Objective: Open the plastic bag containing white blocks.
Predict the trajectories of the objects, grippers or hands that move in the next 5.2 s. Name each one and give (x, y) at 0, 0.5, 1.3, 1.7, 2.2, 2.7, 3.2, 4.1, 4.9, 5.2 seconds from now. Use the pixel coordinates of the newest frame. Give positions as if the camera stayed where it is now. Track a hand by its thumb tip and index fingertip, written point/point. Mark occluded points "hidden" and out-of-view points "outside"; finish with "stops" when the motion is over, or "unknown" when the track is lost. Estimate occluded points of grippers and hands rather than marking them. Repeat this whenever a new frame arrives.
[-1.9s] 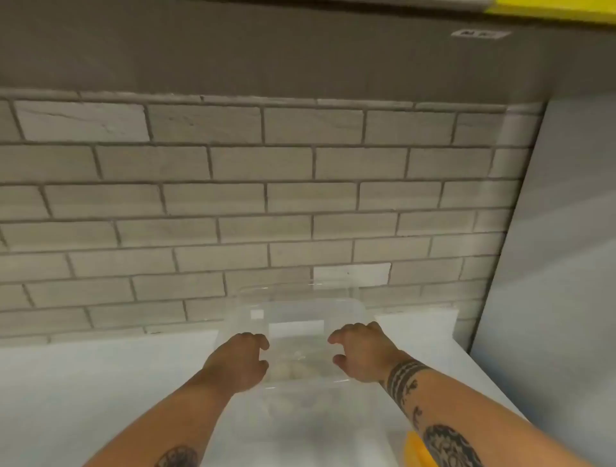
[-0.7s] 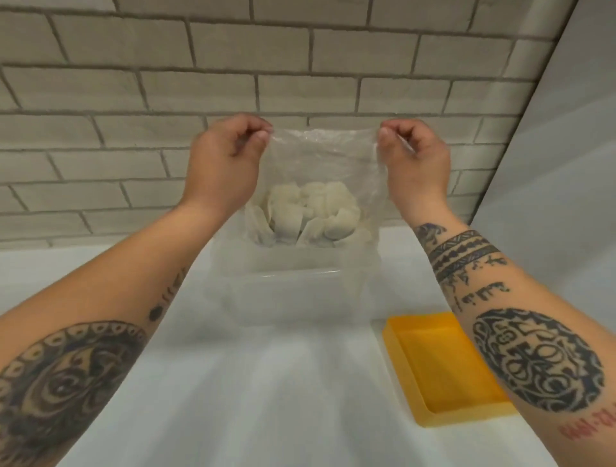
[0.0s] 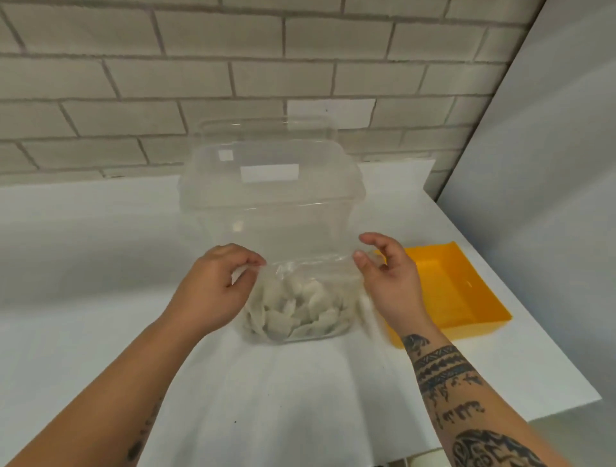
clear zip bag of white blocks: (300, 303) (309, 299) (312, 296) (315, 306) (314, 312) (322, 318) (326, 318) (321, 327) (317, 316) (316, 311)
left hand: (252, 268)/(266, 268) (323, 227)/(323, 220) (338, 214)/(348, 225) (352, 229)/(348, 227) (334, 236)/(344, 239) (333, 240)/(344, 251) (337, 238)/(344, 244) (337, 238)/(340, 249) (333, 243)/(331, 256) (322, 235)/(323, 247)
right hand: (356, 252)/(359, 239) (362, 233)/(368, 216) (351, 207)/(340, 219) (346, 215)/(344, 225) (345, 230)/(343, 236) (351, 243)/(332, 246) (357, 240)/(354, 258) (341, 247)/(339, 269) (340, 246)/(333, 269) (349, 258)/(345, 267)

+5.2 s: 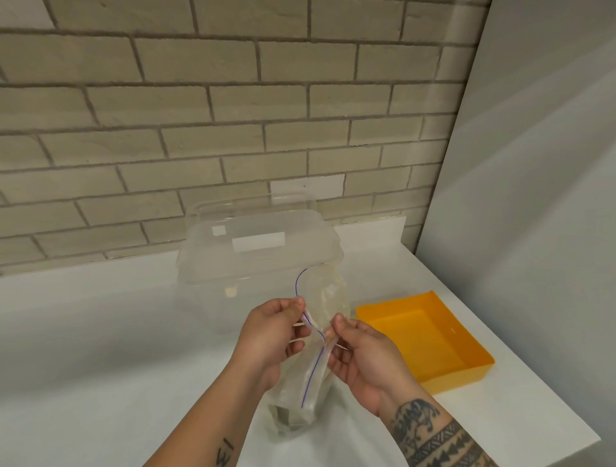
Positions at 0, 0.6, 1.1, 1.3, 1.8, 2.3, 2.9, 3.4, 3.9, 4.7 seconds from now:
clear zip bag of white blocks: (304, 371) (300, 366) (299, 365) (297, 368) (297, 361) (316, 359) (330, 367) (335, 373) (323, 358) (321, 368)
left hand: (305, 298)/(307, 309) (288, 314)/(293, 328) (251, 321)/(249, 316) (264, 335)/(251, 330) (263, 307)/(274, 319) (261, 317)/(273, 325) (305, 321)/(272, 306) (305, 318)/(312, 331) (290, 317)/(291, 326) (284, 301)/(278, 315)
right hand: (330, 317)/(327, 326) (332, 308)/(322, 311) (350, 349)/(349, 349) (367, 327)/(330, 345) (351, 315)/(345, 326) (360, 322)/(359, 311) (339, 309)/(344, 331) (331, 300)/(335, 328) (333, 320)/(328, 331) (327, 327)/(334, 328)

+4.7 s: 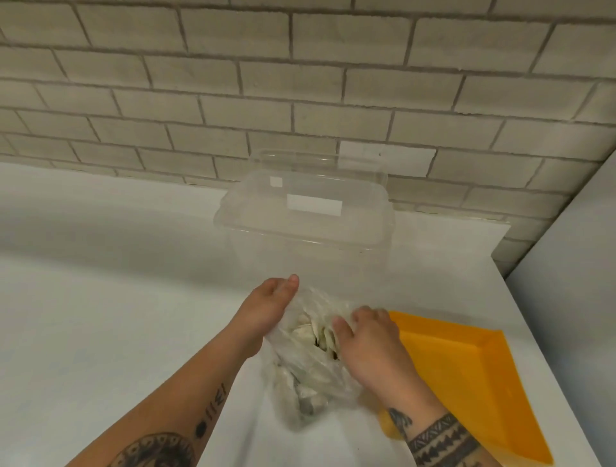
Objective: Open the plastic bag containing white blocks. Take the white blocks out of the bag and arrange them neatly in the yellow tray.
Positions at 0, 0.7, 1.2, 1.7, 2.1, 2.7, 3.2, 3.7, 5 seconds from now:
clear zip bag of white blocks: (308, 356) (310, 349) (301, 360) (298, 348) (301, 351) (304, 359) (290, 360) stops
small stack of white blocks: hidden hidden hidden hidden hidden hidden hidden (299, 339) (264, 306)
left hand: (298, 272)/(294, 284) (261, 305)/(269, 301) (268, 308)/(272, 314) (262, 344)/(247, 325) (288, 336)/(288, 311) (268, 376)/(277, 311) (288, 305)/(301, 302) (299, 322)/(315, 300) (269, 307)/(280, 284)
right hand: (336, 317)/(348, 321) (336, 291)/(331, 308) (344, 319)/(335, 321) (322, 293)/(322, 305) (313, 324)/(319, 298) (323, 382)/(335, 324) (309, 357)/(299, 339) (305, 326)/(305, 329) (316, 343)/(313, 342)

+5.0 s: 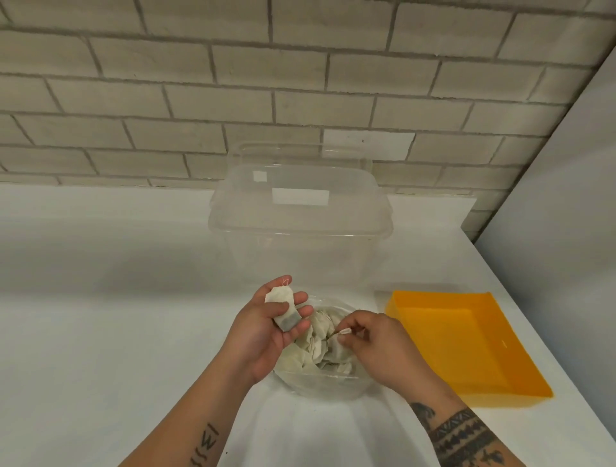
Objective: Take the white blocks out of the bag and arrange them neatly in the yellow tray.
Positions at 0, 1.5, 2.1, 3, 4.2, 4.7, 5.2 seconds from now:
small stack of white blocks: (282, 307) (280, 308) (284, 299) (272, 302) (270, 297) (364, 279) (416, 253)
flat white block: hidden hidden hidden hidden (335, 325) (408, 285) (459, 249)
left hand: (288, 308)/(294, 282) (289, 293)/(295, 279) (299, 279)/(312, 276) (283, 282)/(289, 286) (295, 286)/(293, 292) (397, 278)/(388, 290) (448, 248)/(436, 253)
right hand: (339, 334)/(338, 333) (330, 315)/(348, 324) (316, 255)/(300, 279) (325, 307)/(327, 321) (327, 318)/(339, 330) (400, 272)/(404, 272) (461, 260)/(462, 258)

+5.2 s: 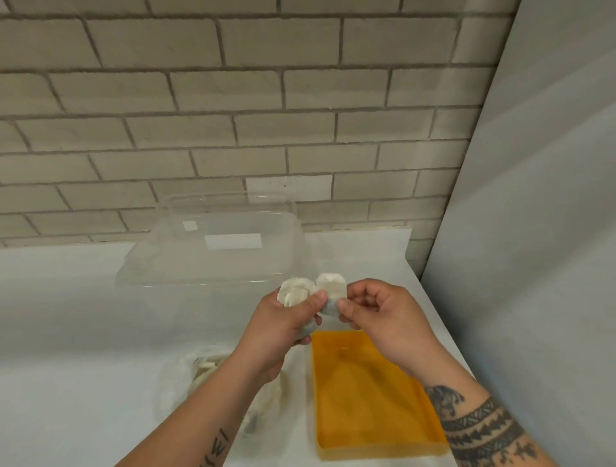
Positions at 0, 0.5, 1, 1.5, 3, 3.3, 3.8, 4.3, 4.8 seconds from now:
small stack of white blocks: (297, 299) (301, 328) (301, 348) (302, 350) (305, 344) (300, 339) (302, 353) stops
flat white block: (331, 293) (352, 335) (324, 351) (325, 345) hidden hidden (326, 339) stops
flat white block: hidden hidden hidden hidden (332, 336) (340, 333) (337, 351) (325, 354) (325, 354)
left hand: (323, 292)/(321, 296) (317, 327)/(313, 332) (320, 357)/(313, 361) (317, 352)/(312, 355) (331, 344)/(326, 338) (317, 337)/(319, 328) (316, 362)/(314, 358) (314, 365)/(314, 363) (315, 357)/(310, 355)
right hand: (338, 303)/(338, 301) (355, 342)/(358, 342) (327, 353)/(331, 355) (326, 347)/(331, 346) (333, 339)/(335, 340) (342, 337)/(343, 341) (338, 353)/(342, 357) (324, 354)/(333, 354) (329, 349)/(335, 350)

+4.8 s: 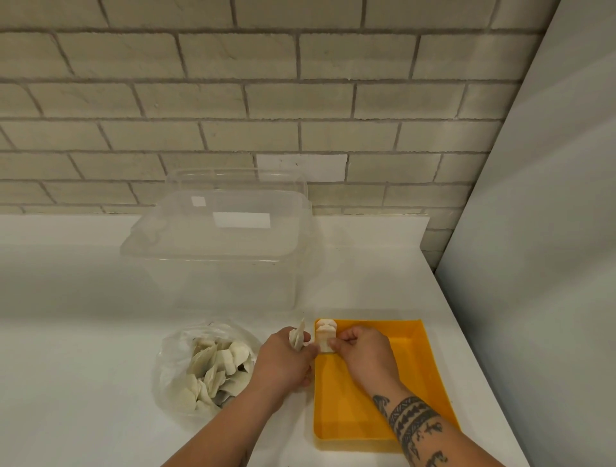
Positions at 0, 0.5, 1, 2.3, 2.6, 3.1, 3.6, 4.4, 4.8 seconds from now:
small stack of white blocks: (297, 336) (311, 319) (306, 326) (302, 336) (295, 323) (318, 320) (310, 326) (303, 348) (303, 347)
flat white block: hidden (331, 327) (336, 337) (326, 342) stops
flat white block: hidden hidden hidden hidden hidden (333, 310) (342, 312) (327, 349) (325, 349)
left hand: (315, 341)/(310, 339) (324, 319)/(329, 310) (327, 328)/(325, 320) (316, 349)/(313, 346) (314, 325)/(308, 322) (346, 319)/(330, 300) (335, 326)/(329, 319) (317, 355)/(313, 354) (317, 353)/(312, 352)
right hand: (330, 335)/(336, 336) (330, 327)/(332, 326) (338, 342)/(342, 344) (325, 347)/(334, 346) (345, 335)/(352, 340) (339, 310)/(337, 297) (341, 318)/(343, 323) (323, 356)/(333, 357) (325, 348)/(331, 342)

